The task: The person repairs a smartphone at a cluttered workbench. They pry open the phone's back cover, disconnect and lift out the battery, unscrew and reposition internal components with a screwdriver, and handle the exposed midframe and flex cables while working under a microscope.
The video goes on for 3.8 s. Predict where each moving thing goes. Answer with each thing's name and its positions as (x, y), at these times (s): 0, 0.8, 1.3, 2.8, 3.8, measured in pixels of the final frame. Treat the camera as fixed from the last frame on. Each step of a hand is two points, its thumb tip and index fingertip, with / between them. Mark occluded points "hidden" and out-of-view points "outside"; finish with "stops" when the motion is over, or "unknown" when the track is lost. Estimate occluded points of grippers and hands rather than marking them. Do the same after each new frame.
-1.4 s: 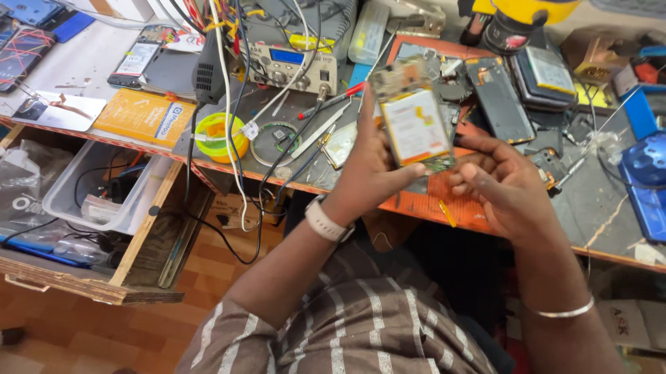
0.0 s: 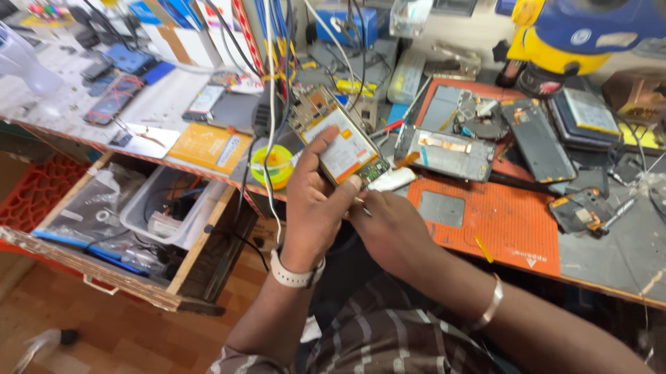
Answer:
opened smartphone with exposed battery: (338, 141) (419, 149) (419, 150) (414, 154) (396, 149)
dark charging cable with silver plug: hidden (505, 249) (494, 254) (479, 252) (472, 221)
left hand: (356, 180)/(335, 128) (430, 176)/(416, 138) (430, 177)/(416, 140) (437, 184)/(433, 150) (428, 180)/(426, 153)
right hand: (359, 220)/(357, 208) (479, 208)/(489, 201) (464, 209)/(479, 209) (464, 210)/(470, 208) (490, 202)/(489, 180)

